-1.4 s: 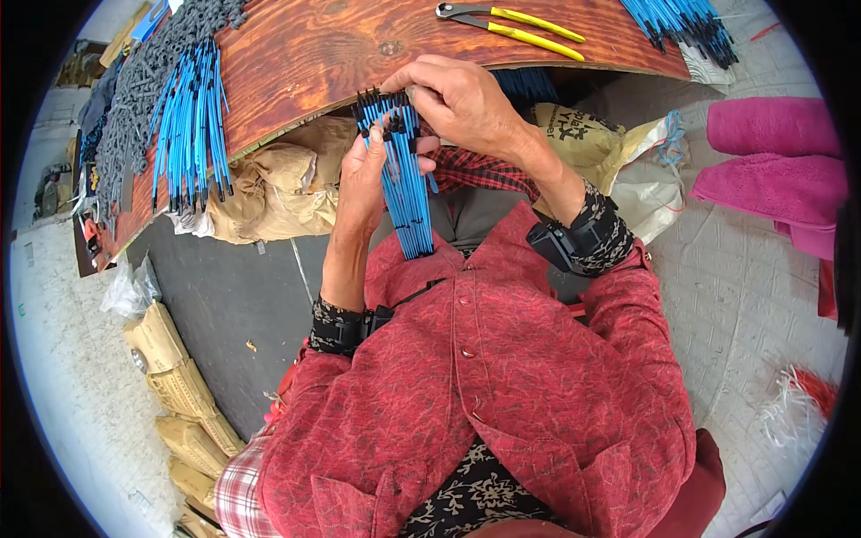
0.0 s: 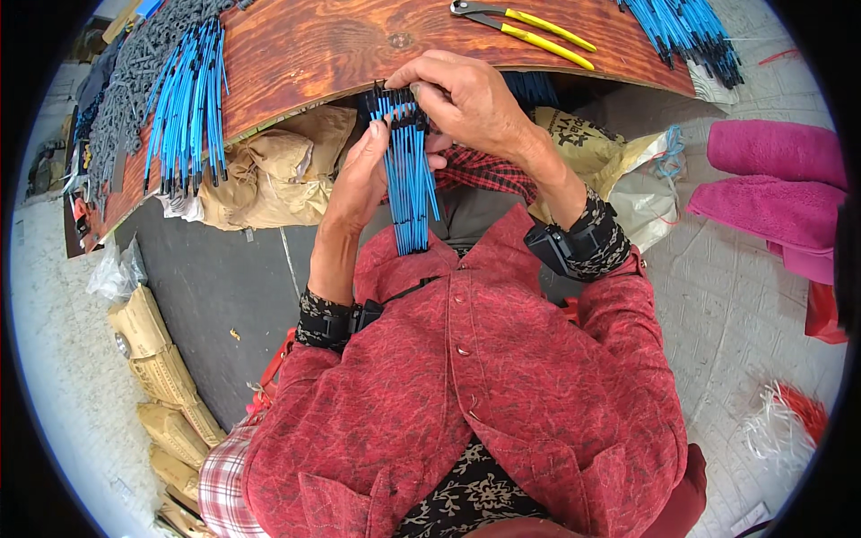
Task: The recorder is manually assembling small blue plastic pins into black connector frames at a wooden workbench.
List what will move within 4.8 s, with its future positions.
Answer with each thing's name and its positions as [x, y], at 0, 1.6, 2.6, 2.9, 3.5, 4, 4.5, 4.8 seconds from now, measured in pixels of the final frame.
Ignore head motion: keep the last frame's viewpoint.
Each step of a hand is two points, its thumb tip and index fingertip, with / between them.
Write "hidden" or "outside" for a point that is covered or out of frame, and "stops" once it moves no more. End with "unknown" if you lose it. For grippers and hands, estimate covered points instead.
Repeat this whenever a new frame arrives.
bundle of blue ribs with black tips: [406, 172] [410, 173] [410, 174] [412, 175] [405, 170] [405, 177] [383, 221] [392, 221]
thin metal wire: hidden hidden hidden hidden [405, 93] [374, 108] hidden hidden
right hand: [425, 86]/[401, 81] [421, 93]/[400, 88] [422, 95]/[392, 87] [421, 96]/[393, 89] [449, 93]/[435, 77] [429, 105]/[423, 78] [405, 166]/[409, 216] [392, 167]/[389, 213]

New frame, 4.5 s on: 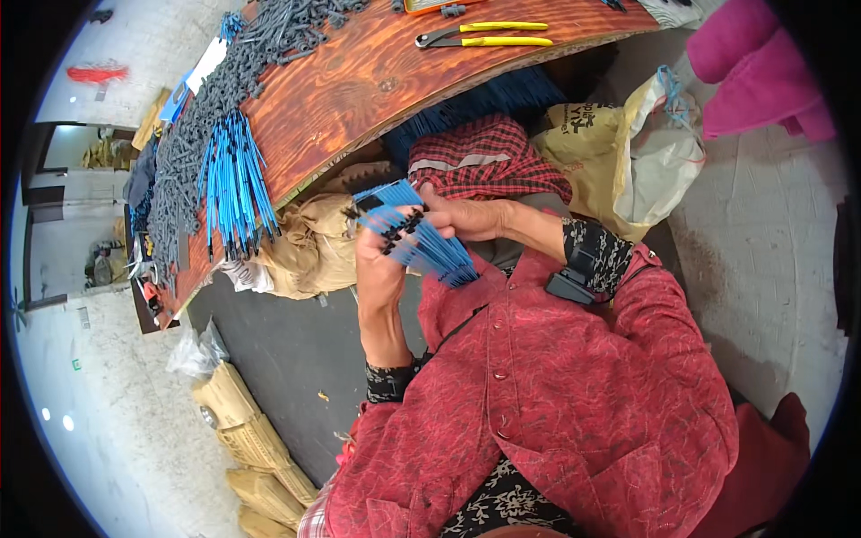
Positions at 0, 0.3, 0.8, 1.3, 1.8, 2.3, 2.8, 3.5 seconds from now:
bundle of blue ribs with black tips: [414, 235] [425, 235] [419, 234] [406, 257] [415, 240] [424, 221] [415, 229] [414, 223]
left hand: [417, 230]/[416, 205] [408, 227]/[400, 205] [407, 218]/[399, 195] [396, 247]/[390, 221] [403, 222]/[397, 204] [409, 194]/[409, 176] [410, 214]/[413, 198] [413, 214]/[414, 204]
right hand: [420, 184]/[440, 228] [412, 189]/[422, 230] [409, 195]/[417, 225] [400, 206]/[421, 246] [405, 194]/[412, 226] [429, 184]/[402, 209] [433, 219]/[417, 237] [452, 250]/[409, 240]

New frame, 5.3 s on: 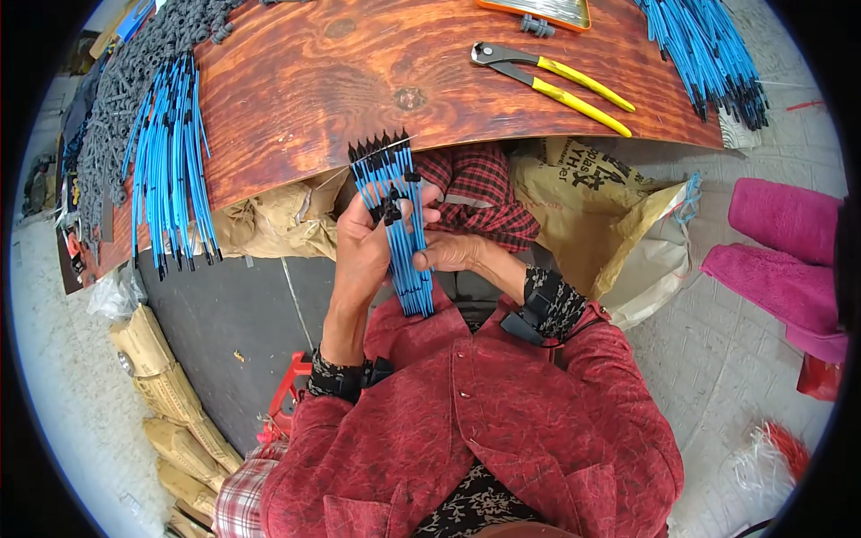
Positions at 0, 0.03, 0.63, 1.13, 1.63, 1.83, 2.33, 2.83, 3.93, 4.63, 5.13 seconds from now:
thin metal wire: [361, 160] [365, 158] [364, 166] [372, 154] [368, 160] [373, 161] [382, 162] [364, 161] [369, 163] [373, 159] [378, 160]
left hand: [405, 201]/[409, 187] [405, 201]/[409, 187] [404, 211]/[406, 192] [405, 205]/[410, 184] [409, 209]/[414, 191] [413, 209]/[418, 191] [423, 215]/[426, 192] [405, 211]/[408, 190] [407, 212]/[411, 192] stops
right hand: [420, 259]/[377, 261] [419, 262]/[377, 263] [413, 291]/[378, 276] [427, 303]/[408, 244] [399, 48]/[326, 89] [356, 72]/[308, 141] [363, 103]/[315, 152] outside outside [454, 138]/[438, 132] [441, 146]/[430, 136]

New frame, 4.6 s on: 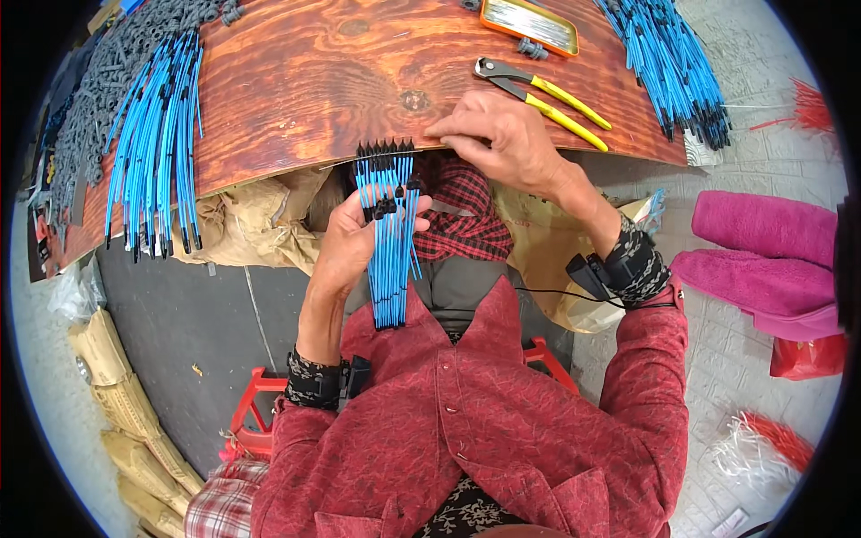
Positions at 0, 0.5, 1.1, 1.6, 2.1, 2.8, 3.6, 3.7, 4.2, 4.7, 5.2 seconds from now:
thin metal wire: [437, 148] [426, 142] [415, 142] [411, 142] hidden hidden hidden hidden hidden hidden [406, 144]
right hand: [451, 141]/[437, 134] [438, 148]/[429, 138] [431, 143]/[425, 135] [428, 143]/[417, 134] [433, 141]/[408, 133] [430, 144]/[410, 133] [426, 150]/[393, 134] [425, 152]/[391, 134] [419, 148]/[379, 135] [397, 158]/[375, 137] [441, 148]/[427, 136]

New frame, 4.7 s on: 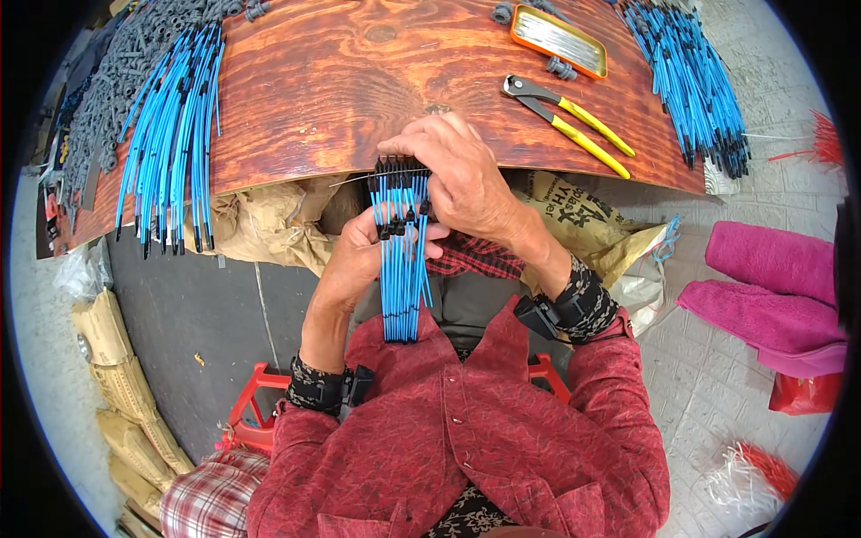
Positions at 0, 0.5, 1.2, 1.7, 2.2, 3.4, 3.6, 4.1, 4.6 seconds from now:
bundle of blue ribs with black tips: [402, 249] [402, 250] [399, 251] [400, 250] [400, 248] [402, 255] [398, 265] [381, 283] [381, 281]
thin metal wire: [379, 174] [382, 172] [375, 173] [375, 173] [371, 175] [369, 176] [365, 197] hidden hidden
thin metal wire: hidden [428, 160] [430, 163] hidden hidden [422, 163] [419, 170] [394, 195] [380, 188]
left hand: [416, 229]/[423, 206] [415, 230]/[422, 207] [412, 231]/[420, 207] [413, 231]/[421, 209] [408, 230]/[419, 210] [412, 233]/[418, 209] [405, 252]/[411, 226] [390, 283]/[393, 258] [384, 262]/[386, 246]
right hand: [419, 174]/[398, 151] [463, 166]/[450, 153] [459, 161]/[435, 150] [420, 177]/[406, 156] [422, 165]/[408, 159] [467, 163]/[459, 150] [471, 211]/[461, 195] [416, 258]/[378, 293] [415, 261]/[367, 277]

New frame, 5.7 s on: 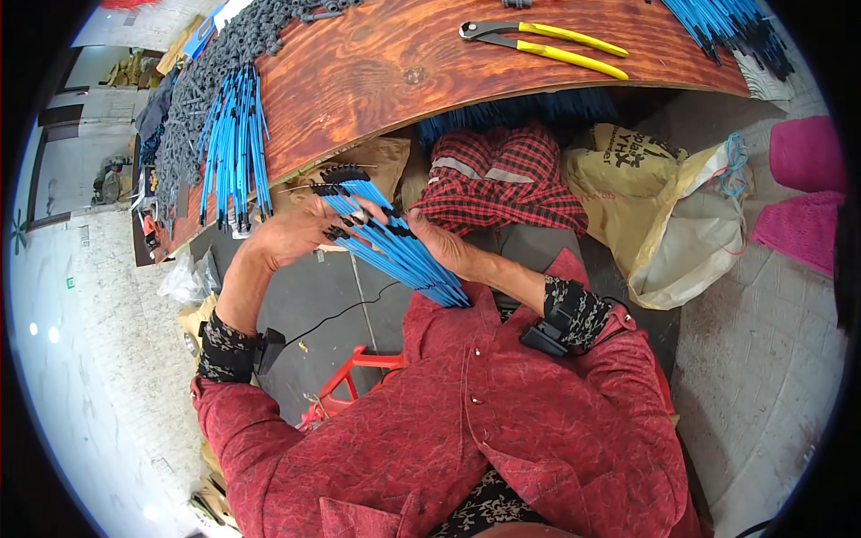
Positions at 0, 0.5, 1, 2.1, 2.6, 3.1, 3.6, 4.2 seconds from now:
bundle of blue ribs with black tips: [390, 241] [398, 242] [401, 239] [406, 231] [411, 228] [406, 229] [374, 222] [397, 331]
thin metal wire: hidden hidden hidden [359, 161] [357, 165] [359, 160] [361, 242] [370, 356]
thin metal wire: [350, 165] [360, 164] [372, 163] [396, 146] [399, 147] [392, 152] [366, 243] [339, 372]
left hand: [351, 234]/[376, 225] [383, 214]/[397, 208] [385, 209]/[399, 198] [398, 204]/[403, 170] [401, 188]/[323, 127] [396, 176]/[395, 137] [359, 201]/[378, 188] [392, 357]/[408, 316]
right hand: [413, 211]/[386, 245] [421, 216]/[395, 251] [430, 213]/[399, 262] [396, 222]/[384, 217] [401, 223]/[387, 230] [391, 222]/[385, 230] [367, 246]/[353, 195] [404, 307]/[393, 281]

